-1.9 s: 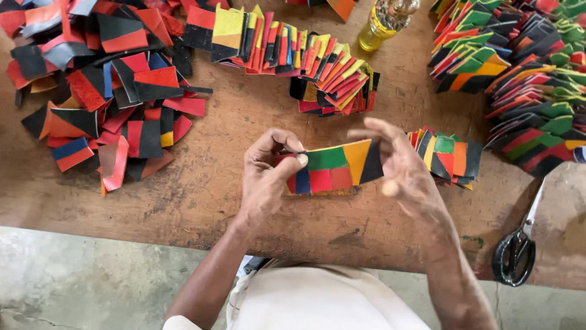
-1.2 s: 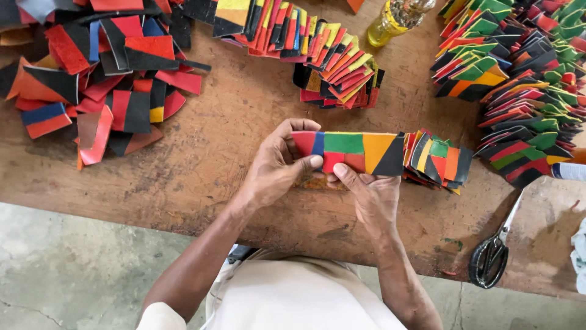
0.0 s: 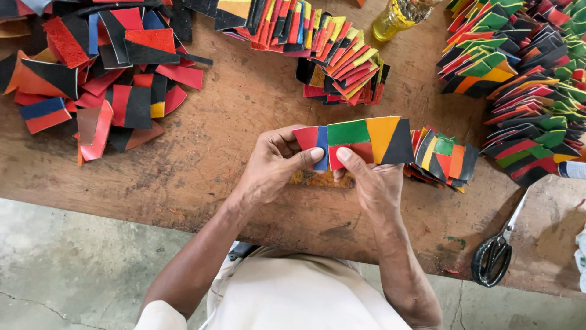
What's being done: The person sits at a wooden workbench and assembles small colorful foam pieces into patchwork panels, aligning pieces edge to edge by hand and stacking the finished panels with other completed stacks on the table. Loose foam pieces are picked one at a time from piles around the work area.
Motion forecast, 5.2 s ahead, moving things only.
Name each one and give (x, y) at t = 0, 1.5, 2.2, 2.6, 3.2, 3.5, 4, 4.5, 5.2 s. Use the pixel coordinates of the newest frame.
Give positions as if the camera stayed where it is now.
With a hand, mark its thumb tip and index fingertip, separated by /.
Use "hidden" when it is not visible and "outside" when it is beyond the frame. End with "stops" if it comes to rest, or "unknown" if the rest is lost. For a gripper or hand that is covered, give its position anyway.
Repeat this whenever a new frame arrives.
multicolor patchwork panel with blue stripe: (353, 143) (350, 140) (353, 138) (357, 145) (479, 179) (476, 162) (469, 160) stops
left hand: (320, 152)/(323, 137) (321, 159)/(323, 135) (324, 157)/(327, 142) (332, 158)/(335, 149) (416, 177)/(416, 139) (441, 189)/(470, 148) (393, 120)/(424, 79) (383, 97)/(401, 48) (381, 103)/(409, 46)
right hand: (344, 153)/(348, 144) (337, 157)/(344, 141) (345, 152)/(347, 137) (341, 155)/(341, 147) (521, 197)/(540, 186) (489, 164)/(506, 149) (511, 160)/(536, 142) (395, 88)/(396, 74) (397, 97)/(405, 70)

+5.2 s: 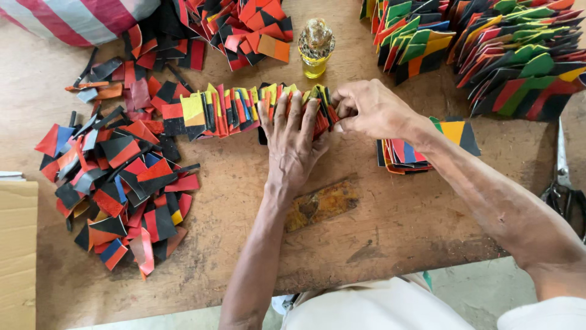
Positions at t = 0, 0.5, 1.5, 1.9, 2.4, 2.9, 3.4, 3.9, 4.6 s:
red and black foam piece with yellow-green tip: hidden hidden (336, 103) (355, 100) (376, 102) (362, 138) (310, 209) (306, 212) (299, 197)
left hand: (329, 134)/(316, 88) (329, 130)/(326, 97) (329, 121)/(324, 97) (330, 122)/(332, 94) (330, 122)/(332, 94) (327, 143)/(340, 121) (303, 209)/(294, 198) (300, 210)/(301, 197) (304, 208)/(287, 180)
right hand: (329, 129)/(327, 104) (334, 129)/(327, 108) (323, 95)/(321, 85) (353, 90)/(346, 69) (375, 94)/(367, 71) (382, 143)/(384, 138) (333, 203)/(322, 189) (334, 210)/(322, 207) (318, 201)/(312, 172)

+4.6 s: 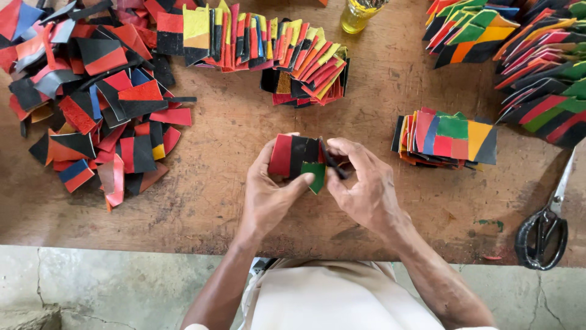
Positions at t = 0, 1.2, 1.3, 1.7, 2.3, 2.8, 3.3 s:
red and black foam piece with yellow-green tip: (307, 161) (309, 176) stops
left hand: (308, 175)/(296, 140) (313, 178)/(302, 154) (313, 177)/(304, 152) (311, 171)/(308, 151) (312, 169)/(311, 152) (311, 165)/(313, 158) (305, 163)/(309, 148)
right hand: (327, 171)/(330, 138) (327, 171)/(327, 157) (325, 171)/(324, 159) (324, 165)/(323, 154) (325, 163)/(322, 152) (319, 160)/(319, 156) (321, 163)/(318, 150)

